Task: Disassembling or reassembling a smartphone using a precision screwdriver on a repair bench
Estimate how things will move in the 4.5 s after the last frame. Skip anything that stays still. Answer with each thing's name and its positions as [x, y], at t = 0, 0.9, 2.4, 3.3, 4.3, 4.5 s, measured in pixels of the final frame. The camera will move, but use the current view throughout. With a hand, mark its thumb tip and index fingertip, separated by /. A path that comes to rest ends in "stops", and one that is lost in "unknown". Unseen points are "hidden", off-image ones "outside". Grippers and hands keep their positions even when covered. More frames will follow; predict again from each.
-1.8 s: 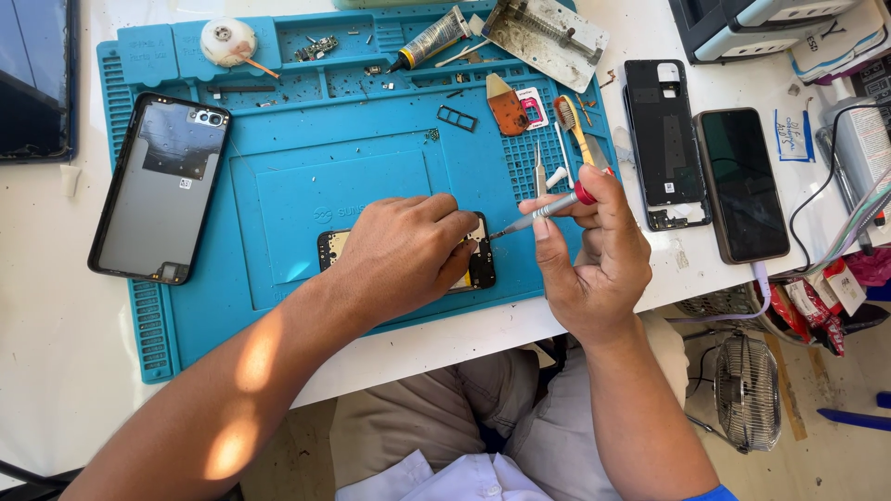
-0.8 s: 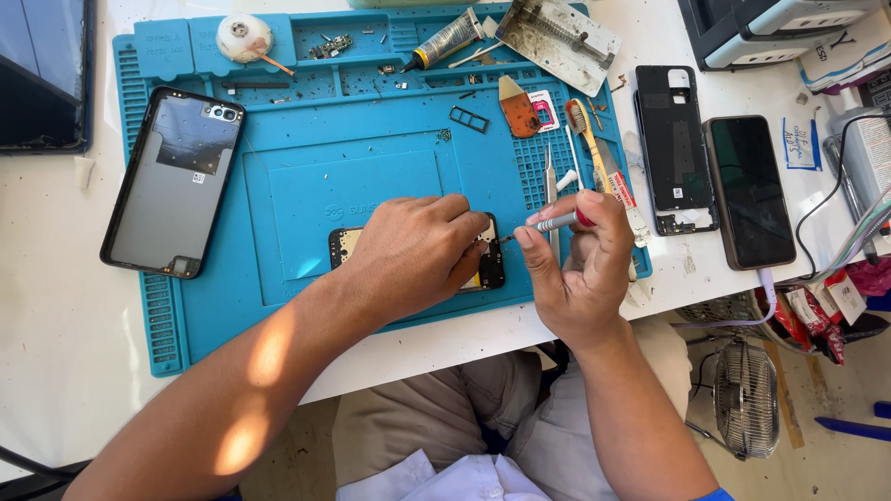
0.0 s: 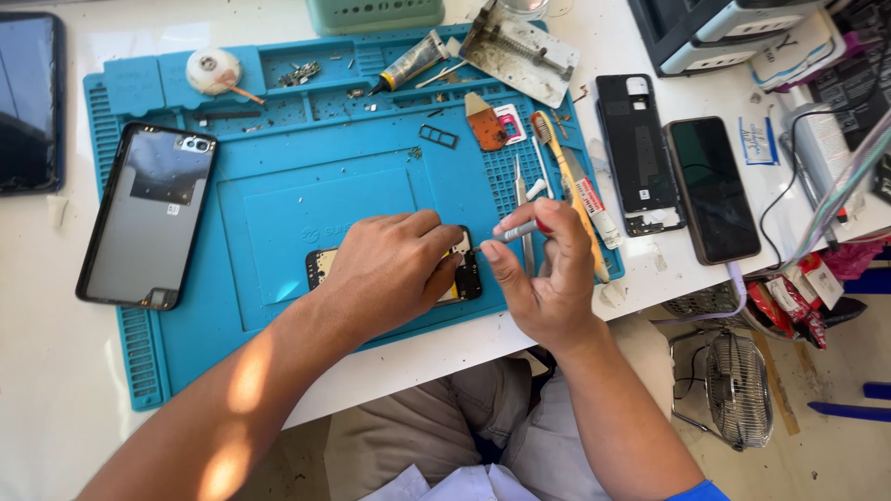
silver precision screwdriver with red cap: [512, 234] [512, 232] [523, 225] stops
right hand: [494, 246]/[542, 200] [498, 246]/[537, 201] [521, 241]/[561, 190] [522, 239]/[565, 190] [509, 242]/[562, 188] [512, 239]/[566, 193]

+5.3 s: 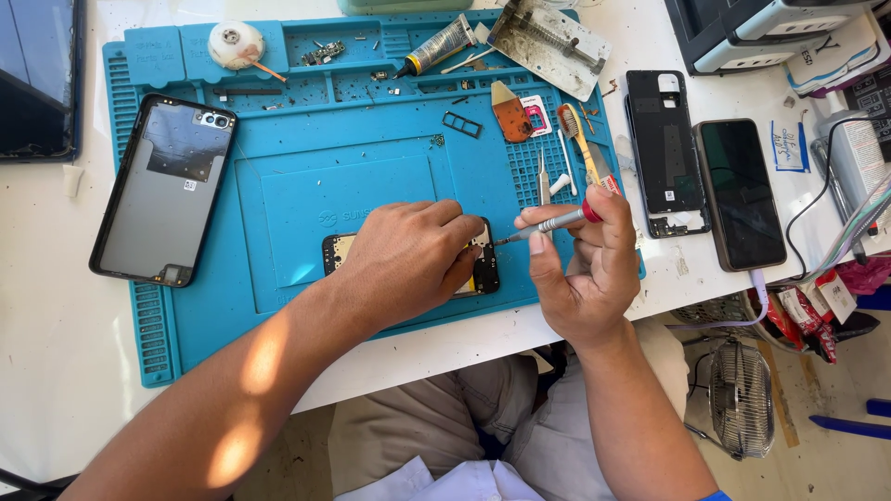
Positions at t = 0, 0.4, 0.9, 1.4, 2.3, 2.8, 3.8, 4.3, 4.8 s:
left hand: [472, 247]/[476, 230] [472, 246]/[475, 230] [472, 247]/[476, 230] [472, 247]/[476, 232] [472, 247]/[476, 230] [473, 247]/[475, 230] [464, 230]/[469, 216] [471, 244]/[477, 227] [472, 246]/[478, 229]

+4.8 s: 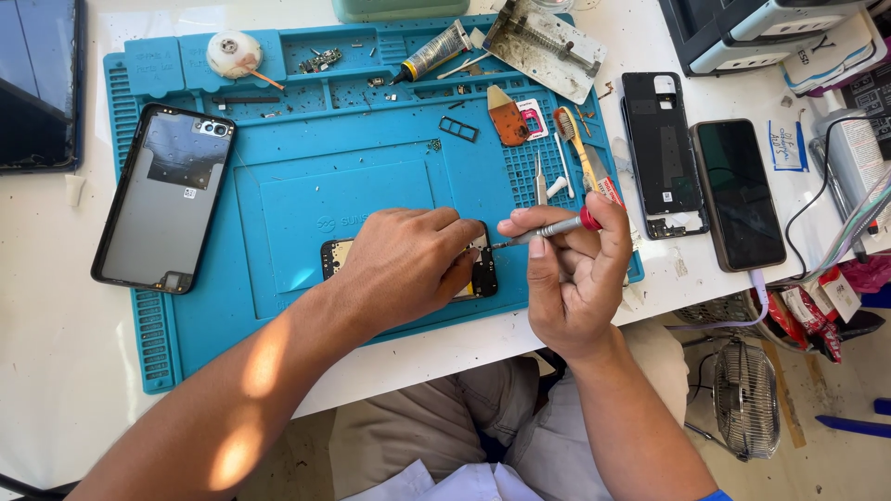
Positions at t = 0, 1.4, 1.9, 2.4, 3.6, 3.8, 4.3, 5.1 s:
silver precision screwdriver with red cap: [546, 232] [539, 241] [537, 242] [527, 247] [521, 247] [523, 245] [530, 240] [534, 237]
left hand: [470, 250]/[476, 234] [465, 240]/[458, 250] [447, 225]/[445, 236] [369, 136]/[372, 139] [368, 162]/[374, 176] [426, 206]/[426, 220] [472, 271]/[466, 266] [481, 263]/[464, 267]
right hand: [541, 244]/[592, 195] [535, 255]/[591, 201] [529, 258]/[579, 206] [509, 254]/[555, 213] [508, 260]/[543, 218] [509, 259]/[544, 213] [517, 247]/[566, 202] [516, 244]/[564, 204]

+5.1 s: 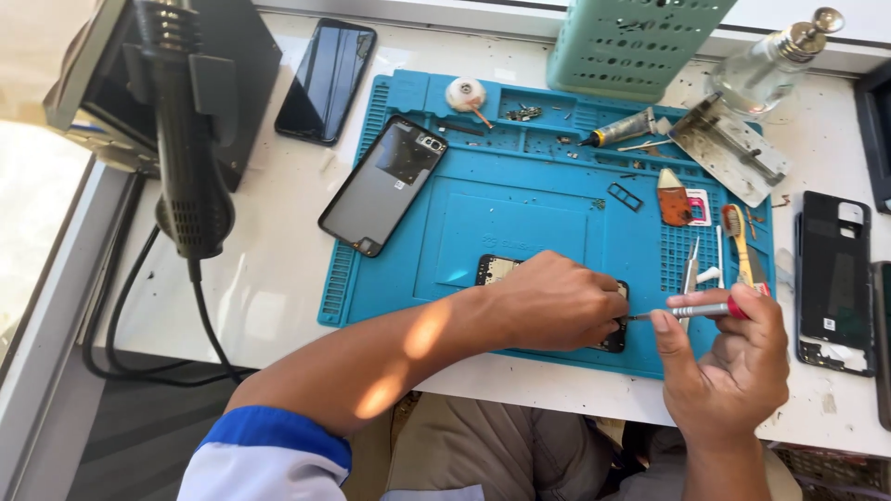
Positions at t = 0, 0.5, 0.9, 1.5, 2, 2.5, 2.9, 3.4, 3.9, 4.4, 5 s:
silver precision screwdriver with red cap: [688, 312] [687, 315] [688, 313] [688, 316] [685, 313] [667, 320] [668, 313] [671, 317] [674, 313] stops
right hand: [663, 313]/[731, 291] [664, 315]/[725, 293] [664, 316]/[728, 290] [664, 320]/[738, 301] [664, 323]/[723, 294] [638, 319]/[715, 297] [643, 320]/[702, 289] [648, 322]/[718, 294] [657, 325]/[712, 291] [648, 325]/[713, 293] [650, 326]/[732, 296]

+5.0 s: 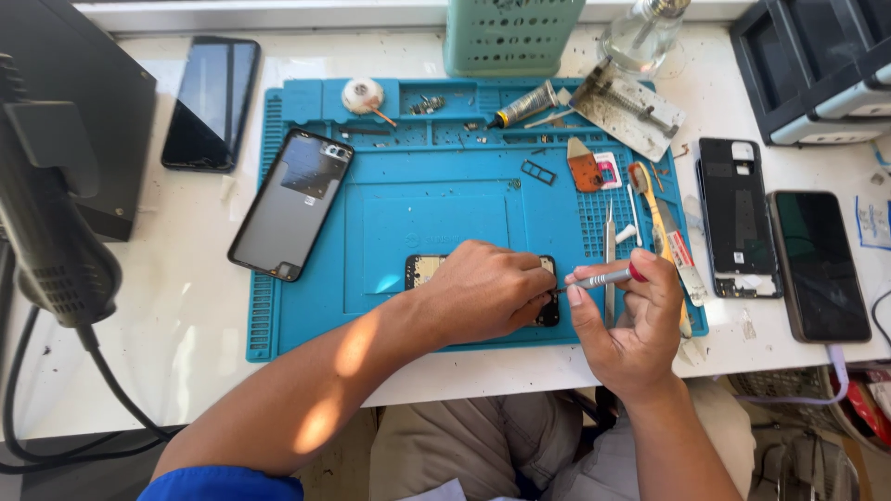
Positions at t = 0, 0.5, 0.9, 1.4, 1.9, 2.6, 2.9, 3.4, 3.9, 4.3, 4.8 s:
silver precision screwdriver with red cap: [597, 281] [605, 280] [605, 288] [585, 266] [607, 276] [605, 271] [604, 263] [599, 263] [580, 250] [577, 255] [587, 259]
left hand: [542, 293]/[538, 290] [540, 292]/[539, 291] [542, 291]/[541, 290] [541, 290]/[531, 287] [546, 304]/[537, 289] [549, 352]/[545, 277] [547, 355]/[551, 265] [548, 352]/[547, 265] [549, 337]/[536, 282] [550, 334]/[541, 273] [550, 334]/[536, 284]
right hand: [576, 294]/[639, 253] [578, 297]/[647, 255] [582, 303]/[649, 268] [581, 267]/[602, 227] [627, 267]/[650, 254] [587, 272]/[636, 249] [596, 256]/[630, 234] [596, 267]/[622, 233] [563, 259]/[584, 231] [564, 260]/[571, 230] [571, 260]/[580, 244]

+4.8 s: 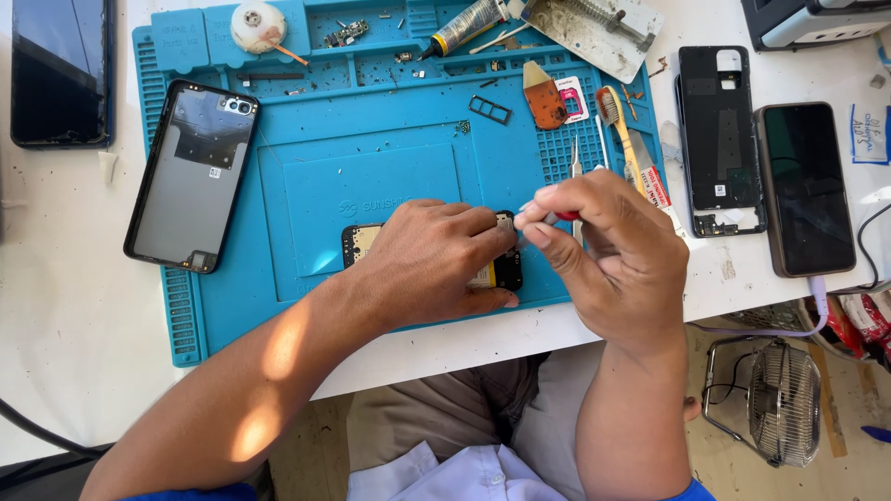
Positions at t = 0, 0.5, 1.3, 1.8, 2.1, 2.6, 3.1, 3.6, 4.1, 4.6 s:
silver precision screwdriver with red cap: [547, 221] [544, 211] [545, 227] [540, 215] [542, 217] [546, 217] [547, 219] [555, 221] [537, 243] [531, 253]
left hand: [518, 299]/[499, 245] [515, 302]/[494, 251] [518, 301]/[492, 253] [517, 299]/[488, 252] [516, 300]/[493, 247] [518, 286]/[490, 251] [502, 265]/[488, 251] [505, 259]/[484, 255] [487, 225]/[465, 239] [468, 188]/[457, 195]
right hand: [529, 224]/[538, 204] [524, 219]/[554, 171] [541, 233]/[548, 191] [510, 232]/[558, 167] [521, 231]/[554, 165] [534, 234]/[562, 166] [536, 237]/[565, 166] [540, 240]/[577, 170] [527, 261]/[552, 186] [522, 269]/[537, 205]

